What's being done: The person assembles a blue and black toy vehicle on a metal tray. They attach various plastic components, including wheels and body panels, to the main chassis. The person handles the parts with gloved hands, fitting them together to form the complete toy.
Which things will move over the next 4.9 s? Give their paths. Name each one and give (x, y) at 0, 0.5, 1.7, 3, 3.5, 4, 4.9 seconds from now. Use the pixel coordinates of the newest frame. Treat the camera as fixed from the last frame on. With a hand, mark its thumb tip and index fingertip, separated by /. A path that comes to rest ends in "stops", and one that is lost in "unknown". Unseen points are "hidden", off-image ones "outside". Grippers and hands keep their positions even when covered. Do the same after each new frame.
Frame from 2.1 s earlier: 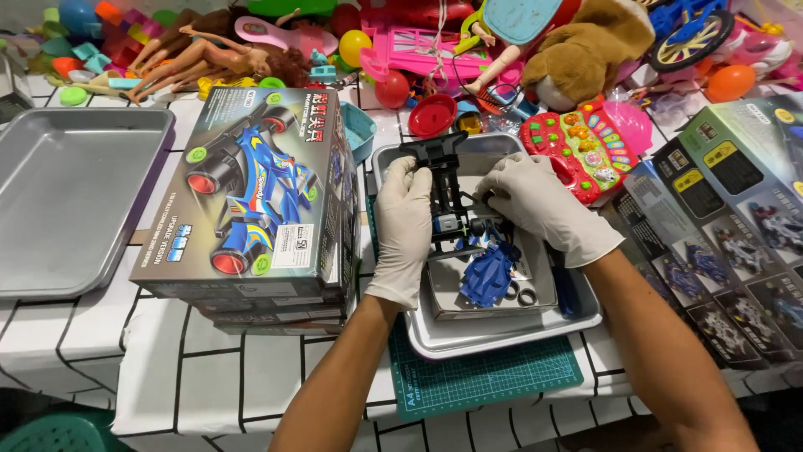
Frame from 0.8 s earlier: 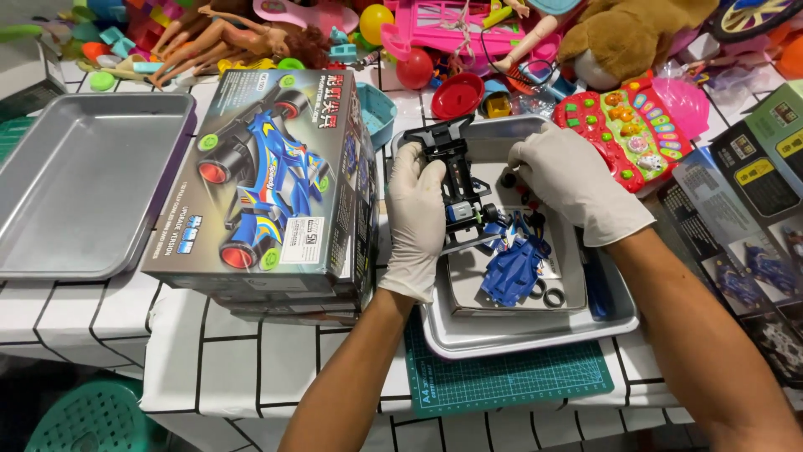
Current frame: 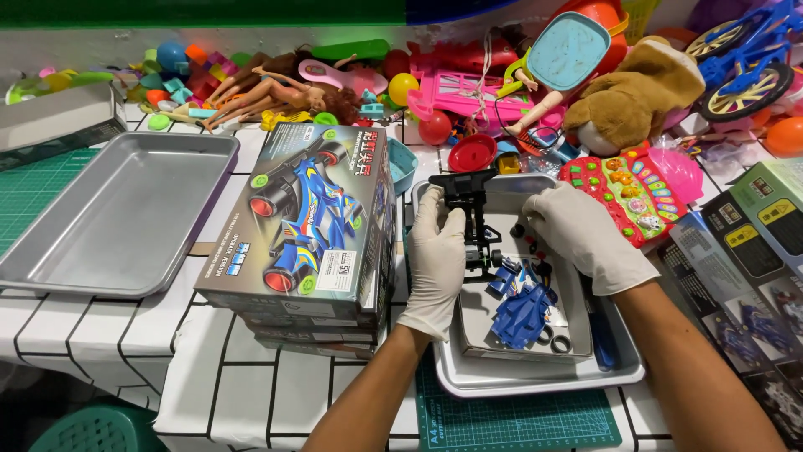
black toy car chassis: (472, 226) (471, 224) (481, 233) (472, 230) (459, 229) (446, 225) (471, 230)
blue toy car body shell: (522, 310) (522, 310) (522, 310) (525, 318) (526, 251) (530, 258) (530, 258)
left hand: (457, 211)/(445, 189) (454, 209)/(442, 188) (466, 209)/(466, 200) (454, 208)/(454, 200) (441, 205)/(442, 197) (415, 205)/(404, 196) (450, 203)/(441, 194)
right hand: (533, 224)/(530, 218) (540, 229)/(530, 218) (526, 225)/(523, 221) (532, 314)/(520, 294) (543, 266)/(542, 240) (573, 309)/(573, 291) (501, 235)/(488, 215)

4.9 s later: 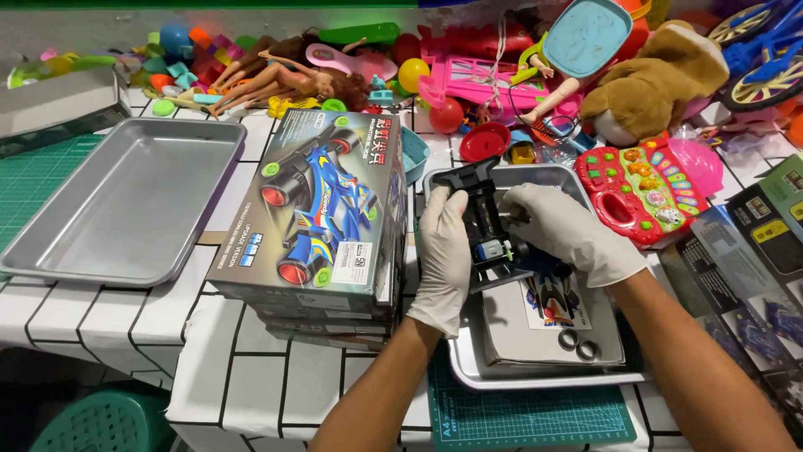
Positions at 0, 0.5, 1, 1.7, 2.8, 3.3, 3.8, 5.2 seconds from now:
black toy car chassis: (483, 223) (487, 235) (490, 236) (499, 236) (508, 242) (504, 244) (504, 242) (509, 248)
small black plastic cover piece: hidden (558, 193) (541, 198) (549, 191) (524, 207) (518, 212) (505, 207) (510, 210)
left hand: (462, 195)/(452, 186) (471, 209)/(472, 203) (475, 215)/(473, 199) (480, 216)/(480, 193) (500, 230)/(495, 203) (490, 202)/(493, 198) (487, 202)/(489, 197) (493, 215)/(500, 227)
right hand: (513, 229)/(500, 208) (540, 208)/(543, 183) (531, 208)/(518, 191) (548, 201)/(551, 179) (509, 213)/(512, 187) (510, 219)/(511, 202) (521, 209)/(509, 201) (519, 216)/(514, 186)

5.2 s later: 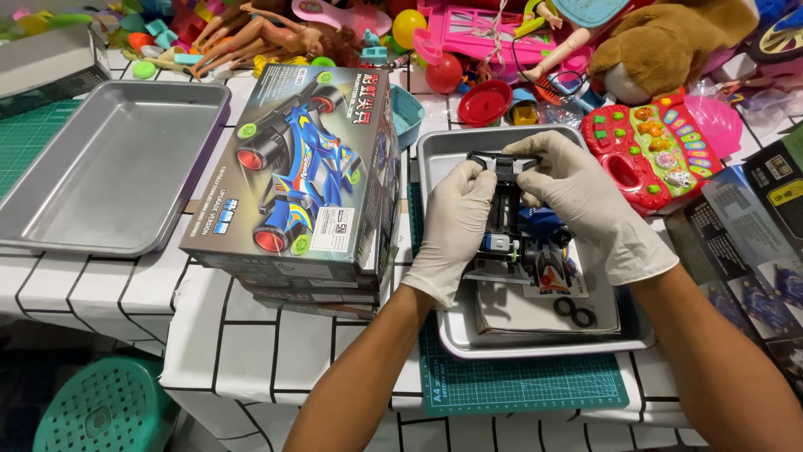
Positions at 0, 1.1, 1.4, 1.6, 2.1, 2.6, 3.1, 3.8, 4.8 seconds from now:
black toy car chassis: (504, 213) (479, 196) (480, 198) (487, 201) (498, 209) (482, 196) (495, 200) (503, 197) (516, 196)
blue toy car body shell: (541, 222) (532, 229) (547, 251) stops
thin metal axle: hidden hidden hidden hidden hidden (512, 155) (515, 157) (521, 158) (528, 163)
left hand: (488, 179)/(495, 191) (461, 167)/(463, 165) (462, 168)/(463, 168) (466, 171)/(470, 169) (479, 174)/(484, 170) (464, 159)/(453, 154) (479, 174)/(482, 166) (496, 168)/(487, 159) (505, 169)/(498, 163)
right hand: (516, 179)/(511, 147) (538, 222)/(536, 210) (545, 183)/(544, 181) (534, 189)/(541, 190) (546, 181)/(547, 183) (523, 172)/(517, 154) (532, 160)/(524, 148) (528, 159)/(534, 152) (528, 161)/(539, 159)

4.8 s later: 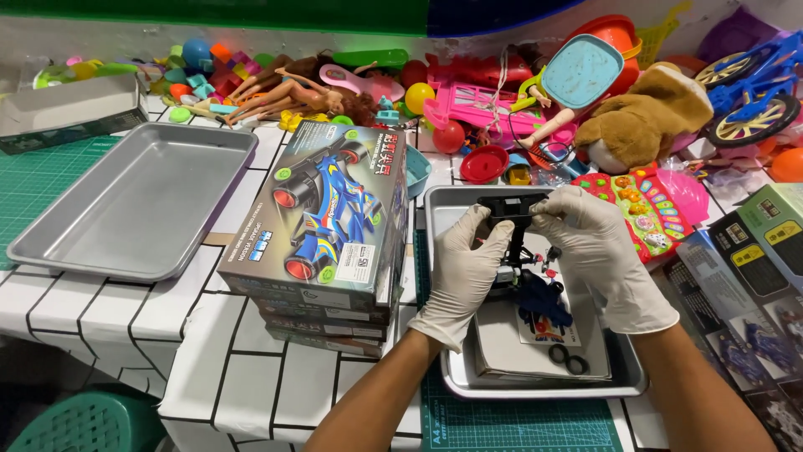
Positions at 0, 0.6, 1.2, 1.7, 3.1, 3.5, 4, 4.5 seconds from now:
left hand: (505, 220)/(499, 214) (502, 220)/(497, 210) (496, 218)/(474, 210) stops
right hand: (525, 214)/(534, 213) (524, 212)/(530, 213) (525, 212)/(527, 215) (527, 218)/(524, 207) (528, 232)/(531, 209) (523, 232)/(528, 211) (522, 225)/(531, 203) (523, 225)/(534, 203)

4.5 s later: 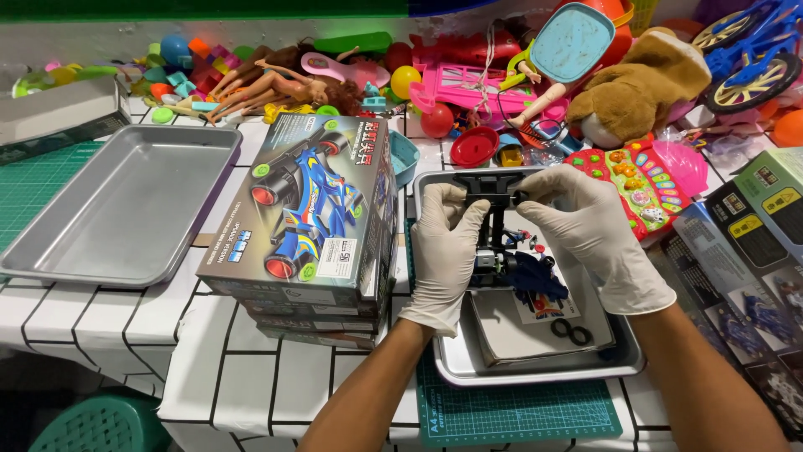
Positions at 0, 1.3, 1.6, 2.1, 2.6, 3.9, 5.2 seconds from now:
black toy car chassis: (494, 230) (496, 230) (490, 227) (479, 212) (530, 206) (488, 192) (497, 199)
small black wheel hub: (519, 198) (515, 200) (514, 193) hidden hidden (548, 232) (531, 236)
left hand: (482, 200)/(460, 198) (479, 201)/(461, 199) (479, 197)/(456, 191) (468, 191)/(451, 181) (501, 213)/(470, 163) (494, 226)/(471, 188) (511, 226)/(486, 173)
right hand: (510, 209)/(520, 185) (509, 196)/(516, 184) (523, 195)/(536, 175) (513, 260)/(508, 219) (566, 209)/(575, 161) (553, 252)/(545, 223) (528, 246)/(525, 217)

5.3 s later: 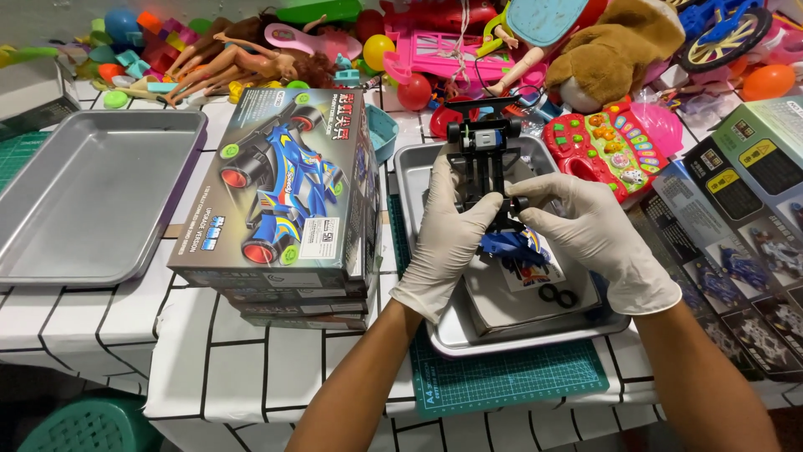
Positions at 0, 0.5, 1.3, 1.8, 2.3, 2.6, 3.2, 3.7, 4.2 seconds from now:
black toy car chassis: (483, 167) (483, 168) (474, 164) (476, 166) (475, 159) (478, 161) (488, 168) (488, 164) (461, 151)
black rubber tire: (548, 293) (548, 293) (541, 282) (515, 203) (516, 200) (517, 202) (522, 209) (518, 209) (505, 180)
left hand: (496, 197)/(464, 142) (485, 200)/(452, 147) (482, 196)/(442, 144) (495, 190)/(452, 127) (486, 196)/(448, 140) (487, 195)/(450, 136) (495, 201)/(463, 138) (495, 202)/(459, 131) (478, 185)/(428, 142)
right hand: (516, 214)/(513, 186) (506, 218)/(504, 192) (538, 295)/(531, 277) (516, 211)/(516, 180) (515, 211)/(521, 177) (509, 210)/(518, 179) (510, 217)/(523, 192) (508, 214)/(520, 194) (478, 239)/(508, 157)

